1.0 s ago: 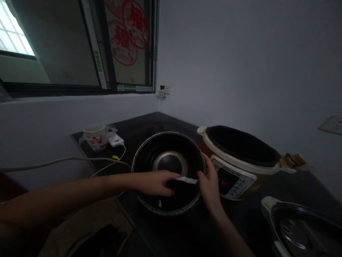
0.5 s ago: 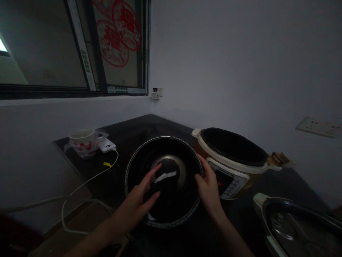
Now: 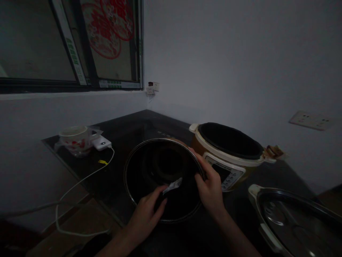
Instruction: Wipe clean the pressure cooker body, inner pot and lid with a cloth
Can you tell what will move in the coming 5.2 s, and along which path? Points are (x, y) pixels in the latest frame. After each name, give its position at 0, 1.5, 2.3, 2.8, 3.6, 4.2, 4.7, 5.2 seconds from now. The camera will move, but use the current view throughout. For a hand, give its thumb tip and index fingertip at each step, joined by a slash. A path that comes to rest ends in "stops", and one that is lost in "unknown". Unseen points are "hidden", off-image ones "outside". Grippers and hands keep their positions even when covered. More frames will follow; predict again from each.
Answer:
golden inner pot: (165, 179) (159, 172) (174, 176) (175, 183) (174, 183) (177, 172) (172, 181) (175, 171)
black cloth with white edge: (171, 193) (186, 190) (221, 156) (206, 155) (172, 143) (177, 190) (173, 142) (176, 175)
left hand: (165, 199)/(170, 187) (178, 172)/(170, 161) (178, 175)/(159, 143) (164, 167)/(154, 146) (153, 172)/(159, 165) (158, 159)/(161, 157) (151, 163)/(160, 160) (152, 168)/(160, 161)
right hand: (196, 173)/(190, 151) (169, 218)/(176, 179) (223, 164)/(223, 158) (213, 171)/(203, 154) (177, 148)/(168, 139) (166, 211)/(152, 192) (177, 150)/(169, 140) (158, 198)/(151, 174)

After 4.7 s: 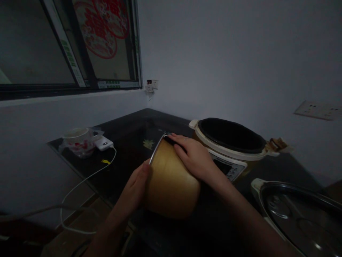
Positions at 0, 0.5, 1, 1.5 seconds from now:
golden inner pot: (172, 178) (174, 168) (166, 185) (166, 193)
black cloth with white edge: (171, 139) (175, 172) (178, 142) (170, 150)
left hand: (149, 161)/(159, 158) (150, 166)/(160, 159) (139, 184)/(146, 173) (147, 169)/(152, 165)
right hand: (175, 147)/(168, 137) (158, 195)/(149, 172) (181, 144)/(173, 139) (175, 159)/(166, 145)

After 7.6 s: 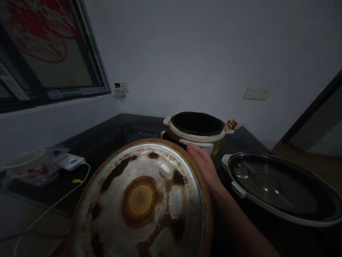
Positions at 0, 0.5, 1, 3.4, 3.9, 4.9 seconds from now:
golden inner pot: hidden hidden (146, 188) (146, 182) (150, 199) (147, 185)
black cloth with white edge: (174, 140) (197, 166) hidden outside hidden hidden
right hand: (188, 145)/(179, 141) (195, 186)/(197, 169) (193, 159)/(186, 147) outside (209, 208)/(216, 182) (198, 174)/(192, 164)

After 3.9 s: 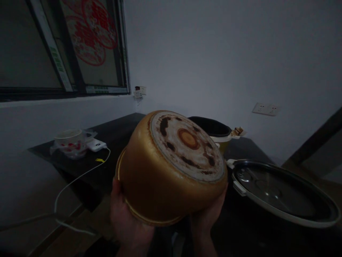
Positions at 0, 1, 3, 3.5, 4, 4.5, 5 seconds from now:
golden inner pot: (170, 169) (162, 166) (160, 161) (160, 173) (159, 174) (168, 177) (164, 173)
black cloth with white edge: hidden hidden (168, 189) (144, 143) (141, 131) (141, 139) (148, 160)
left hand: (123, 179)/(127, 161) (124, 166)/(129, 153) (119, 160)/(132, 151) (123, 180)/(134, 165) (128, 178)/(139, 168) (137, 186)/(152, 180) (129, 175)/(137, 161)
right hand: (213, 187)/(220, 171) (205, 164)/(200, 157) (163, 203)/(148, 197) (125, 161)/(121, 147) (123, 154)/(124, 149) (139, 144)/(139, 137) (138, 180)/(131, 164)

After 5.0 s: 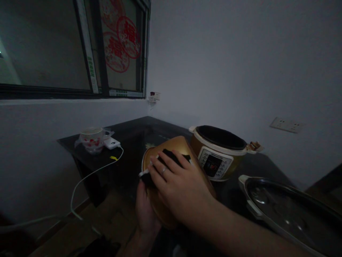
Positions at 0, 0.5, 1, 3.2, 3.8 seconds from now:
golden inner pot: (175, 180) (179, 184) (173, 179) hidden (177, 191)
black cloth with white edge: (165, 165) (206, 210) (179, 181) (170, 176) (184, 143)
right hand: (155, 184)/(148, 167) (198, 221)/(183, 221) (173, 203)/(160, 178) (158, 202)/(150, 178) (187, 144)/(183, 148)

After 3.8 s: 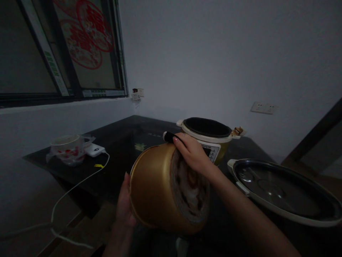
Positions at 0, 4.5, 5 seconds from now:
golden inner pot: (169, 188) (176, 174) (172, 172)
black cloth with white edge: (170, 138) (191, 198) (204, 165)
left hand: (132, 174)/(146, 170) (146, 162)/(151, 165) (144, 162)/(147, 166)
right hand: (173, 138)/(170, 143) (188, 218)/(171, 209) (201, 167)/(199, 154)

